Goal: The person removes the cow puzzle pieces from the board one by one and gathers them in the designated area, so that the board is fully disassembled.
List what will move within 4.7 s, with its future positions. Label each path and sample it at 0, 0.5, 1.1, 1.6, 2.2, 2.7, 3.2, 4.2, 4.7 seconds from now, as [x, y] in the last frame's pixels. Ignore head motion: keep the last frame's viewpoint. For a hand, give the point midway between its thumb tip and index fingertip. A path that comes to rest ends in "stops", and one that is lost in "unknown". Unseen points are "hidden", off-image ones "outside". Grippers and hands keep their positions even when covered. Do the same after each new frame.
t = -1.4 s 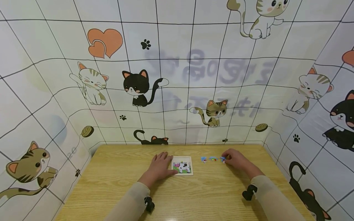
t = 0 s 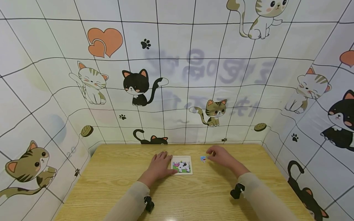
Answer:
right hand: [209, 156] [197, 157] [181, 162] [176, 165] [176, 166] [176, 165] [176, 165] [178, 164] [183, 163]

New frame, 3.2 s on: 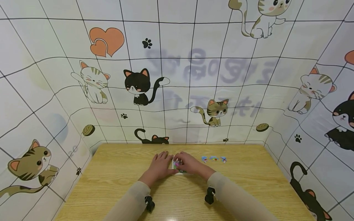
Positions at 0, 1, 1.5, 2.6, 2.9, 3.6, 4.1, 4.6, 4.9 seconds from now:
pink cow face puzzle piece: [177, 163] [178, 163] [183, 162] [198, 162] [201, 161] [206, 163] [207, 165] stops
right hand: [177, 165] [179, 164] [184, 163] [199, 162] [203, 162] [208, 164] [209, 166] stops

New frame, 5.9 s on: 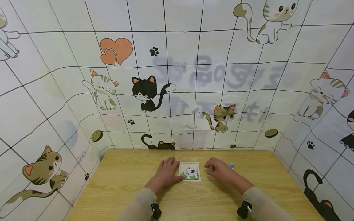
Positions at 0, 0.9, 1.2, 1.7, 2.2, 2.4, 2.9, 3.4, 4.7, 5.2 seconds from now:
white cow body puzzle piece: [189, 171] [189, 171] [189, 170] [189, 170] [189, 170] [189, 169] [189, 170] [190, 168] [210, 165] [219, 167]
right hand: [208, 170] [192, 169] [190, 171] [190, 171] [190, 171] [190, 170] [191, 170] [192, 168] [212, 164] [221, 166]

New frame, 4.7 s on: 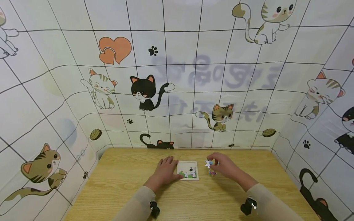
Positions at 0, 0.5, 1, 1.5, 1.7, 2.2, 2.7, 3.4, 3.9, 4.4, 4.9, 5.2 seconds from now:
white cow body puzzle piece: [209, 164] [217, 166] [221, 169] [220, 170] [220, 171] [220, 171] [220, 170] stops
right hand: [210, 163] [219, 165] [224, 168] [223, 170] [223, 169] [223, 169] [213, 169] [194, 166] stops

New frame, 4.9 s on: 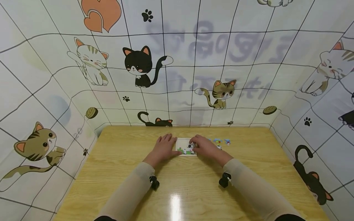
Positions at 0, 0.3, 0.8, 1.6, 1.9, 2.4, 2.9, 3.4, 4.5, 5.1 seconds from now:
black-spotted cow rump puzzle piece: [191, 146] [191, 146] [192, 146] [195, 146] [199, 146] [205, 144] [212, 144] [220, 144] [227, 148] [228, 149]
right hand: [193, 147] [193, 147] [193, 147] [198, 147] [201, 147] [207, 145] [215, 145] [223, 144] [229, 149] [230, 150]

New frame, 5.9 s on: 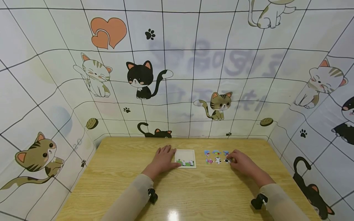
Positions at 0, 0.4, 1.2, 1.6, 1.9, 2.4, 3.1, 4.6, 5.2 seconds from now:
green grass corner puzzle piece: [179, 162] [179, 162] [179, 162] [179, 162] [179, 162] [180, 162] [179, 161] [183, 160] [192, 160]
right hand: [230, 162] [228, 161] [198, 158] [186, 160] [183, 161] [181, 162] [181, 161] [185, 160] [194, 161]

